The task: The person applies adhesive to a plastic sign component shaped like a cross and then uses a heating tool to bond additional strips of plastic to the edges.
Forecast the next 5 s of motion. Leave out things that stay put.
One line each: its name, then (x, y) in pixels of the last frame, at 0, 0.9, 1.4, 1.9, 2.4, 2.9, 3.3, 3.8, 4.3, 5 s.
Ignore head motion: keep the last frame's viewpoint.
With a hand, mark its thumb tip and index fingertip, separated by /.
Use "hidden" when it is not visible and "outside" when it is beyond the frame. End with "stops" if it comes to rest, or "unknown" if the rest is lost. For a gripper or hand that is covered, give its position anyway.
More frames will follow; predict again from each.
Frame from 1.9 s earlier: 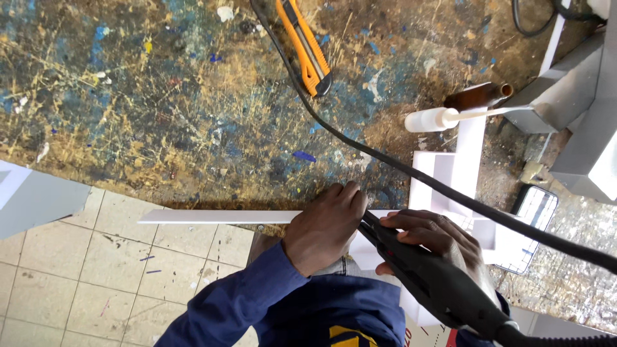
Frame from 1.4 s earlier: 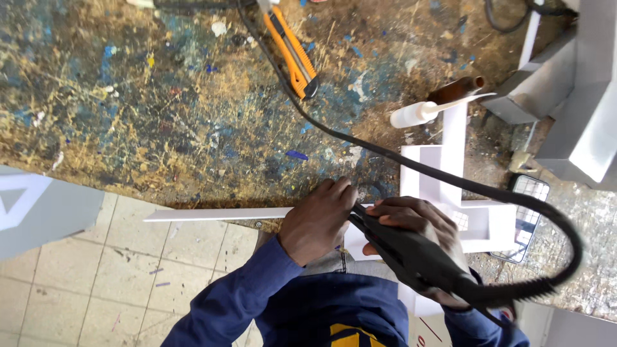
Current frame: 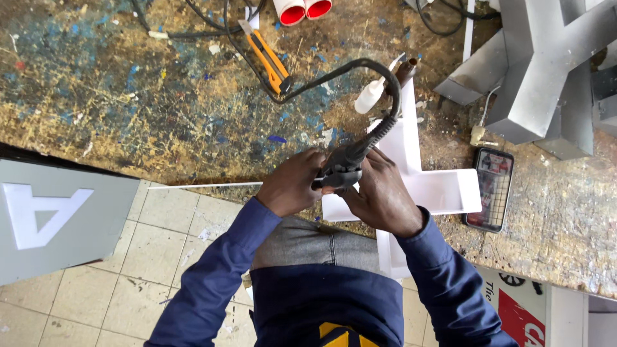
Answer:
black corded flat iron: (342, 168) (344, 153) stops
left hand: (322, 191)/(325, 173) (324, 184)/(333, 150) (311, 179)/(323, 164) (312, 176)/(322, 163) (312, 175)/(323, 162) (312, 177)/(321, 164) (313, 175)/(321, 163) (313, 174)/(321, 162) (313, 175)/(320, 162) (316, 178)/(326, 158)
right hand: (334, 182)/(339, 164) (328, 173)/(338, 157) (325, 172)/(339, 154) (328, 172)/(343, 154) stops

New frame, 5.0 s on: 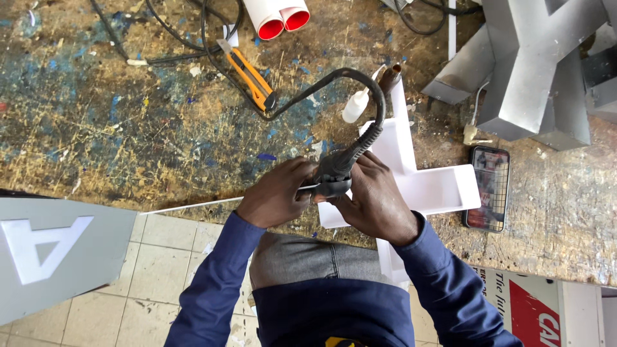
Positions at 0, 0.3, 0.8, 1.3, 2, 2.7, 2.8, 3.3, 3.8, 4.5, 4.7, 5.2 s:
long white plastic strip: (231, 200) (230, 200) (230, 200) (233, 201) (224, 201) (225, 206) (224, 207) (223, 211) (222, 217) (225, 223) (225, 224) (224, 232)
left hand: (308, 195)/(316, 173) (304, 194)/(320, 168) (326, 197)/(321, 174) (322, 196)/(316, 177) (283, 195)/(284, 194) (279, 192)/(286, 195) (282, 193)/(285, 194) (283, 196)/(287, 197) (281, 200)/(291, 194) (291, 197)/(294, 193) stops
right hand: (320, 191)/(329, 170) (320, 190)/(328, 167) (322, 190)/(326, 168) (314, 193)/(323, 171) (311, 194)/(314, 172) (313, 190)/(315, 175) (312, 190)/(314, 173) (308, 192)/(311, 170) (309, 193)/(314, 176) stops

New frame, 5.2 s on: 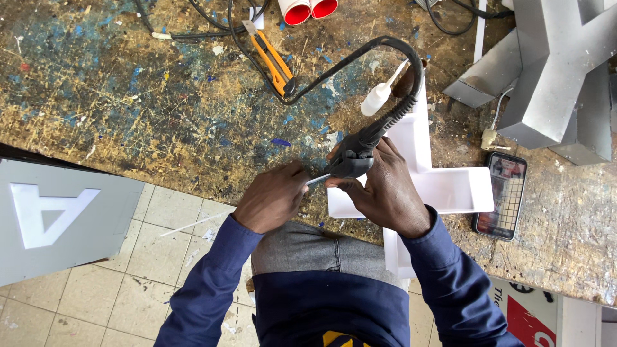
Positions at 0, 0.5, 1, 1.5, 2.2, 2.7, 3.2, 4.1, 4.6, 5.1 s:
black corded flat iron: (352, 157) (354, 157) (354, 157) (361, 164) (369, 170) (367, 173) (368, 172) (366, 163) (366, 161) (352, 139)
long white plastic strip: (233, 211) (232, 222) (230, 231) (231, 227) (235, 217) (236, 216) (236, 216) (249, 212) (244, 212) (256, 201)
left hand: (304, 186)/(309, 183) (305, 190)/(309, 185) (306, 191)/(311, 185) (305, 189)/(308, 187) (295, 192)/(302, 183) (298, 192)/(301, 187) (296, 194)/(301, 189) (318, 182)/(322, 176) (319, 177)/(325, 166) (336, 166)/(330, 155)
right hand: (328, 174)/(332, 157) (330, 173)/(332, 159) (330, 175)/(334, 161) (333, 179)/(334, 176) (332, 186)/(343, 150) (330, 188)/(341, 152) (334, 188)/(342, 153) (331, 184)/(339, 146) (328, 186)/(333, 150) (337, 155)/(346, 144)

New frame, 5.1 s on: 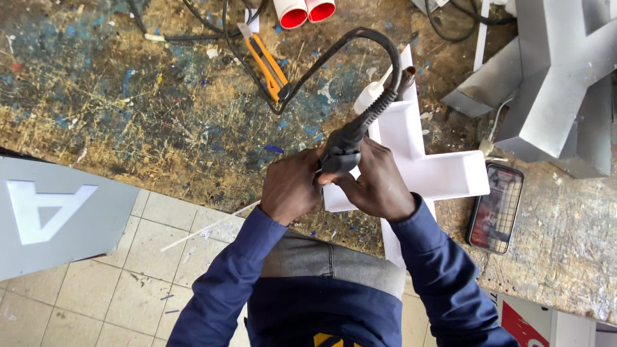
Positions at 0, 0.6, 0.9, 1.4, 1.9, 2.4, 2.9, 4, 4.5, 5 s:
long white plastic strip: (246, 208) (246, 205) (243, 208) (312, 176) (315, 179) (278, 240) (313, 182) (314, 186) (314, 187) (275, 248)
left hand: (327, 174)/(322, 162) (328, 171)/(324, 157) (313, 180)/(313, 166) (306, 184)/(312, 172) (315, 190)/(315, 182) (333, 183)/(318, 151) (328, 185)/(320, 156) (329, 181)/(322, 170) (328, 183)/(319, 170) (319, 185)/(318, 168)
right hand: (326, 167)/(335, 156) (323, 168)/(331, 150) (324, 170)/(329, 155) (324, 169)/(334, 154) (326, 170)/(331, 145) (328, 170)/(331, 139) (330, 171)/(337, 146) (327, 178)/(347, 159) (324, 178)/(339, 151) (330, 175)/(336, 135)

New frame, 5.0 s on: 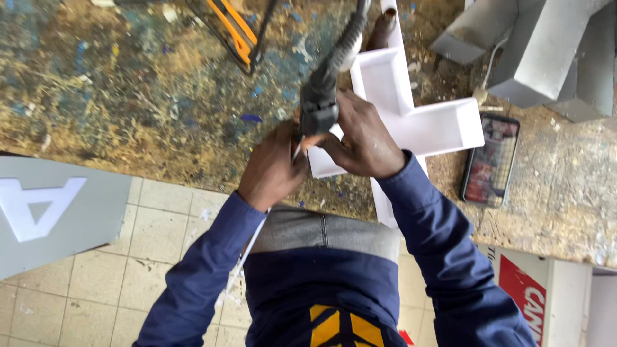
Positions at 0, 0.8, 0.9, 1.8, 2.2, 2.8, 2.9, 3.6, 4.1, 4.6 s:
black corded flat iron: (318, 106) (325, 110) (328, 108) (354, 107) (356, 109) (368, 115) (368, 116) (342, 106) (183, 138) (189, 133)
white cross-shaped plastic sign piece: (397, 131) (397, 131) (397, 131) (397, 131) (397, 131) (397, 131) (397, 131) (397, 131) (397, 131) (391, 151)
long white plastic strip: (262, 224) (297, 228) (302, 228) (309, 228) (249, 224) (231, 217) (231, 217) (276, 229) (283, 236) (264, 228)
left hand: (302, 155)/(300, 138) (310, 173)/(295, 133) (314, 173)/(295, 134) (312, 168)/(293, 142) (287, 162)/(293, 151) (283, 158)/(291, 151) (283, 160)/(292, 151) (303, 165)/(297, 151) (300, 168)/(296, 167) (294, 164)/(295, 155)
right hand: (308, 140)/(310, 95) (307, 141)/(308, 138) (308, 143)/(309, 142) (301, 151)/(296, 118) (303, 148)/(303, 128) (308, 153)/(311, 117) (308, 150)/(310, 118) (300, 145)/(295, 132) (183, 156)/(162, 115) (331, 135)/(333, 136)

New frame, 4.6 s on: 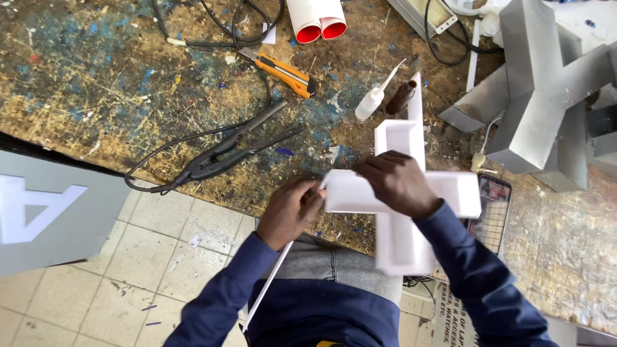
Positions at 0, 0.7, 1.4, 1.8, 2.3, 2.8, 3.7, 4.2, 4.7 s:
white cross-shaped plastic sign piece: (403, 195) (380, 224) (382, 205) (384, 209) (386, 212) (385, 210) (375, 218) (381, 222) (385, 226)
long white plastic strip: (286, 251) (279, 246) (320, 184) (320, 186) (319, 187) (319, 188) (280, 235) (294, 240) (295, 247)
white glue bottle with long nozzle: (370, 102) (370, 102) (370, 102) (370, 102) (370, 102) (370, 102) (370, 102) (370, 102) (393, 178)
left hand: (322, 194)/(322, 187) (321, 191)/(316, 189) (321, 189)/(319, 183) (322, 192)/(315, 184) (322, 189)/(316, 191) (316, 188)/(315, 193) (315, 179)/(318, 182) (321, 189)/(323, 192) (322, 189)/(324, 191)
right hand: (357, 173)/(358, 175) (332, 167)/(334, 166) (333, 163)/(330, 167) (336, 175)/(330, 172) (336, 178)/(329, 171) (338, 175)/(328, 168) (332, 180)/(328, 166) (363, 130)/(388, 94) (386, 198)/(395, 168)

